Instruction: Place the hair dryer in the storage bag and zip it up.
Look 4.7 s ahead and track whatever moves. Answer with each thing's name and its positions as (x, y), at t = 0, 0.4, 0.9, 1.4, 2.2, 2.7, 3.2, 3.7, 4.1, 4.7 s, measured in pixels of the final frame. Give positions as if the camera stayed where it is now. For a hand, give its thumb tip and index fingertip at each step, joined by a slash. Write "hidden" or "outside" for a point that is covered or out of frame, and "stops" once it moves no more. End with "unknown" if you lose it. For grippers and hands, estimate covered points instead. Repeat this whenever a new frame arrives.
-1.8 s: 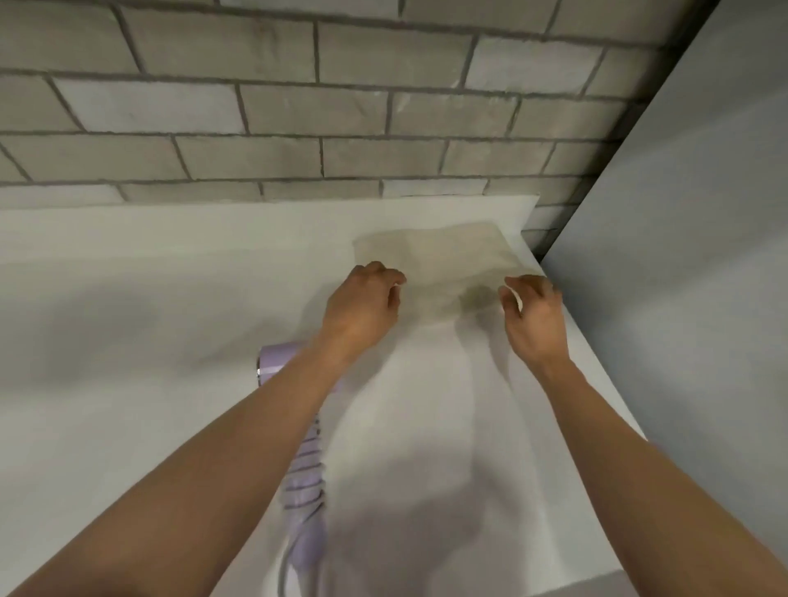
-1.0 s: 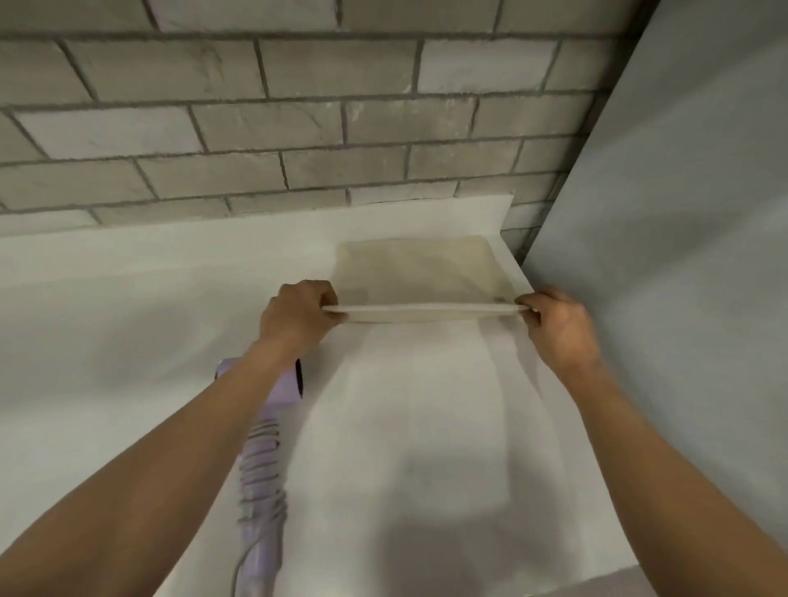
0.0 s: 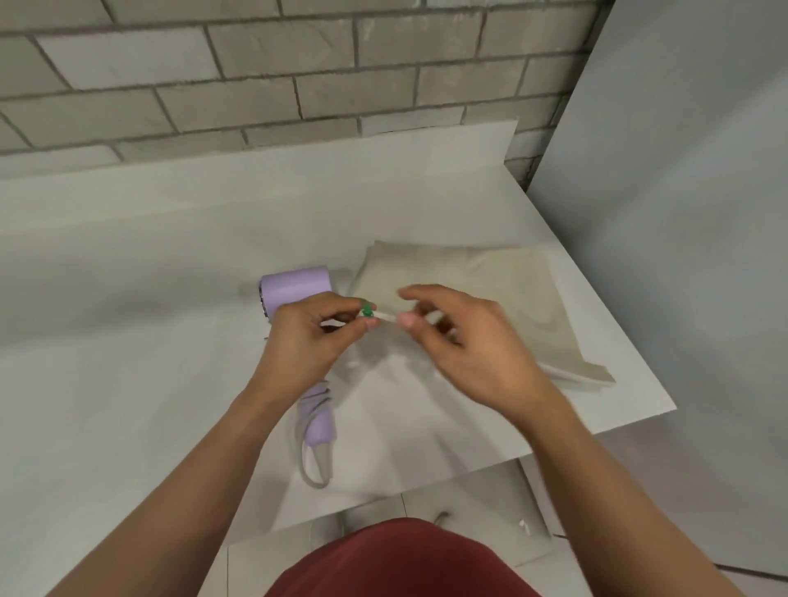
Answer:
beige zippered storage bag: (480, 295) (482, 314) (459, 300) (451, 294) (447, 310) (436, 327) (436, 311) (426, 303) (439, 301) (423, 292)
purple hair dryer: (308, 351) (308, 351) (308, 351) (308, 351) (308, 351) (308, 351) (308, 351) (308, 351) (308, 351) (334, 376)
left hand: (372, 319)/(373, 310) (370, 327)/(372, 320) (360, 312)/(363, 300) (345, 293)/(349, 291) (346, 302)/(354, 298) (334, 320)/(346, 302) (363, 309)/(367, 292) (356, 296)/(383, 270) (355, 289)/(382, 245) (340, 260)/(367, 216)
right hand: (401, 314)/(397, 289) (371, 321)/(371, 325) (441, 326)/(447, 339) (539, 337)/(543, 351) (485, 375)/(500, 337) (495, 349)/(482, 337) (509, 337)/(503, 297) (494, 318)/(492, 264) (289, 366)/(322, 342) (302, 394)/(329, 386)

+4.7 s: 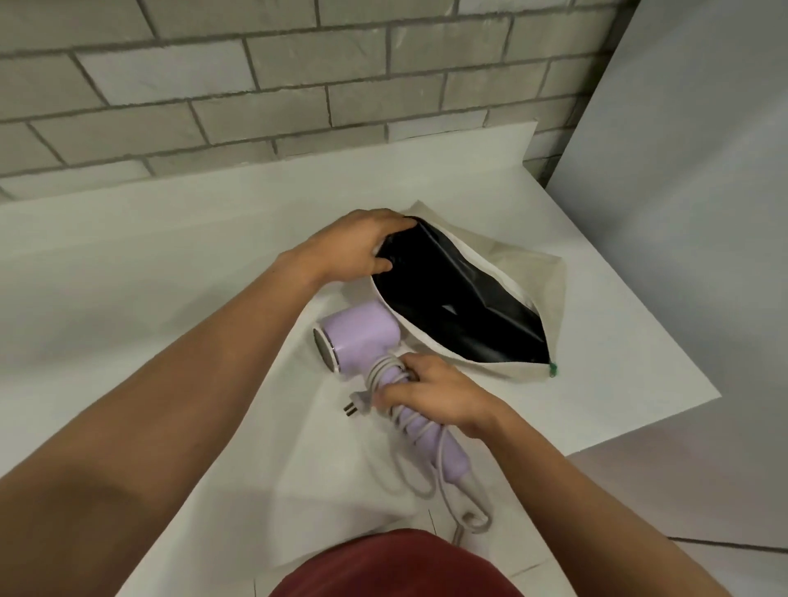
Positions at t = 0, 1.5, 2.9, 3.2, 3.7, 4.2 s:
beige zippered storage bag: (474, 293) (471, 304) (474, 275) (468, 293) (457, 294) (466, 305)
purple hair dryer: (389, 382) (458, 350) hidden hidden hidden hidden
left hand: (385, 265)/(410, 220) (395, 391)/(418, 330) (393, 343)/(400, 272) (379, 324)/(379, 259) (386, 325)/(382, 263) (330, 315)/(320, 293)
right hand: (370, 401)/(389, 392) (484, 317)/(482, 322) (428, 304)/(423, 291) (542, 375)/(529, 350) (537, 363)/(529, 348) (608, 318)/(604, 305)

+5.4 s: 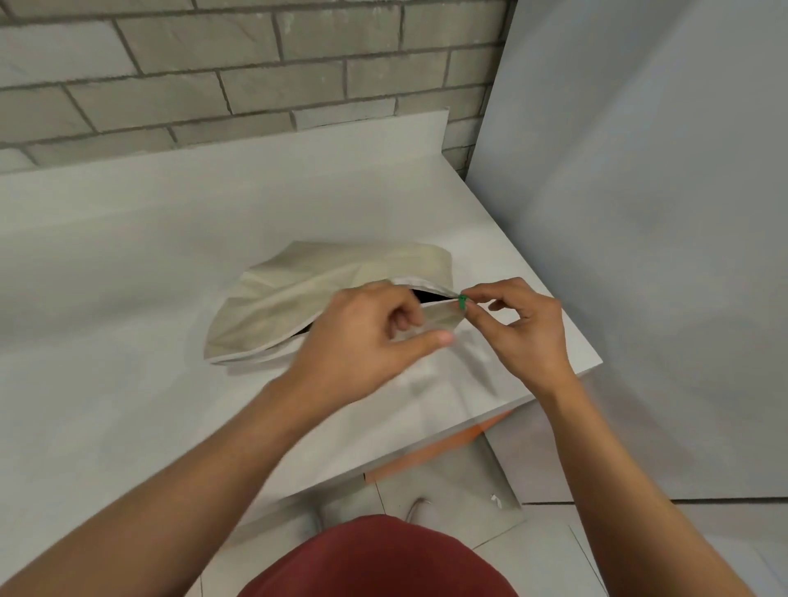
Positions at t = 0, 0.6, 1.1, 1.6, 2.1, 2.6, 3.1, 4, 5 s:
beige zippered storage bag: (332, 289) (336, 299) (343, 289) (339, 291) (334, 281) (338, 305) (359, 309) (362, 272) (360, 170)
left hand: (453, 334)/(420, 327) (448, 316)/(444, 325) (375, 318)/(374, 327) (295, 332)/(297, 339) (234, 328)/(235, 332) (172, 336)/(166, 346) (242, 331)/(233, 333) (334, 311)/(322, 271) (342, 207)/(325, 176)
right hand: (464, 303)/(463, 294) (475, 314)/(476, 304) (408, 343)/(407, 288) (415, 322)/(408, 309) (331, 319)/(326, 318) (431, 370)/(396, 363) (447, 298)/(456, 279) (425, 306)/(435, 265) (403, 183)/(414, 157)

